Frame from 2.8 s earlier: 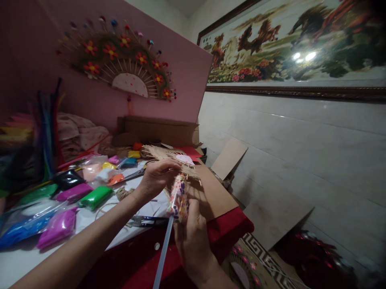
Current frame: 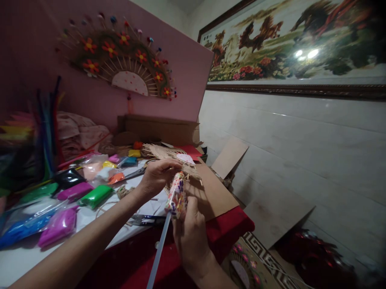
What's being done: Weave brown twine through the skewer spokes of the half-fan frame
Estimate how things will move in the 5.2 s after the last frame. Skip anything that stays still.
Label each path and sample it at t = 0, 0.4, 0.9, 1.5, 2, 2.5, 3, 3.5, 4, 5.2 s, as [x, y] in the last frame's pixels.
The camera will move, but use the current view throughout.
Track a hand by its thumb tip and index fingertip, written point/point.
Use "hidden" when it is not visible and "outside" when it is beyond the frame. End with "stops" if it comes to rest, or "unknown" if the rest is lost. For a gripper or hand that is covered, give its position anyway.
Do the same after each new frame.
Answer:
floral-patterned hot glue gun: [176, 194] [176, 194] [176, 197] [178, 200] [173, 228] [205, 193] stops
right hand: [175, 208]/[179, 204] [176, 208]/[180, 205] [177, 212]/[179, 207] [178, 212]/[182, 201] [177, 240]/[180, 214] [209, 200]/[205, 185] [200, 183]/[201, 172] [185, 192]/[187, 192] [183, 176]/[185, 177] [182, 173]/[181, 184]

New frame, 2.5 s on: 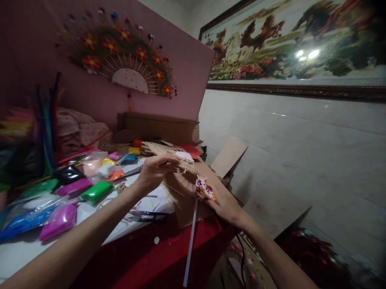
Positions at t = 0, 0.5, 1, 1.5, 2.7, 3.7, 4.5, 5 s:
right hand: [208, 197]/[204, 183] [199, 180]/[200, 169] [185, 188]/[186, 188] [182, 173]/[184, 174] [182, 170]/[181, 181] [171, 190]/[168, 191] [186, 170]/[186, 166] [185, 168]/[185, 167]

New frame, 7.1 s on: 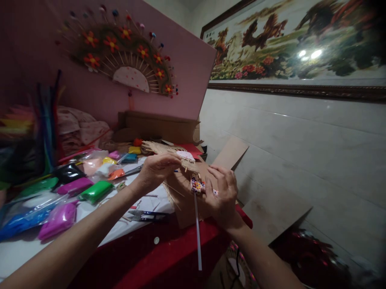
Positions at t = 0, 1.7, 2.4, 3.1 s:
woven twine half-fan with skewer spokes: [172, 152] hidden [189, 153] [194, 157]
left hand: [179, 165]/[182, 166] [171, 179]/[172, 161] [180, 206]/[180, 219] [174, 202]/[181, 212]

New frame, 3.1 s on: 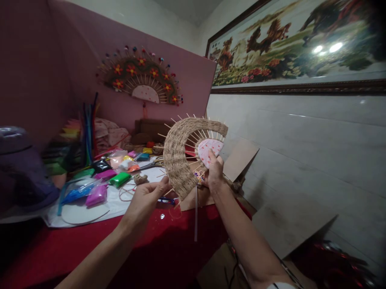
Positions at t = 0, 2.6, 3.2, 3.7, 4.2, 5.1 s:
woven twine half-fan with skewer spokes: [191, 152] [205, 143] [203, 142] [182, 161] [183, 148] [167, 133]
left hand: [171, 178]/[178, 189] [209, 168]/[229, 155] [206, 163]/[218, 150] [159, 145]/[162, 154] [156, 156]/[156, 155] [146, 165]/[149, 159]

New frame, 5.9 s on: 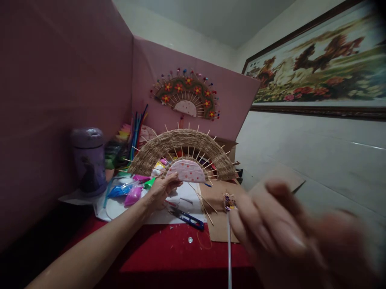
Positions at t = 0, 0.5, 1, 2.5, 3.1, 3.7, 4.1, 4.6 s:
left hand: [178, 173]/[179, 174] [178, 174]/[179, 174] [173, 171]/[172, 170] [172, 173]/[171, 171] [176, 175]/[176, 173] [180, 178]/[181, 176] stops

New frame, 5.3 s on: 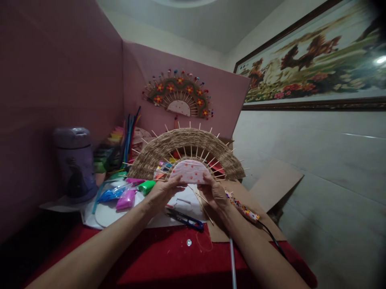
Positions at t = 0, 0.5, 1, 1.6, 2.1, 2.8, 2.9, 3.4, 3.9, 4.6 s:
woven twine half-fan with skewer spokes: [189, 153] [198, 152] [199, 153] [210, 151] [172, 131] [176, 143] [177, 144] [176, 143] [177, 149] [177, 141]
floral-patterned hot glue gun: [239, 206] [239, 206] [239, 206] [239, 206] [239, 206] [239, 206] [239, 206] [239, 206] [239, 206] [232, 202]
left hand: [181, 176]/[183, 176] [163, 168]/[165, 168] [165, 168]/[166, 170] [197, 172]/[196, 160] [183, 151]/[181, 150] [180, 164]/[183, 158] [180, 164]/[183, 159] [183, 167]/[186, 164] [183, 167]/[186, 164] [181, 165]/[184, 160]
right hand: [204, 172]/[202, 171] [212, 170]/[213, 169] [213, 170]/[214, 172] [204, 178]/[204, 185] [204, 183]/[205, 192] [211, 173]/[207, 172] [211, 172]/[206, 172] [214, 172]/[210, 173] [215, 170]/[211, 171] [239, 210]/[229, 193]

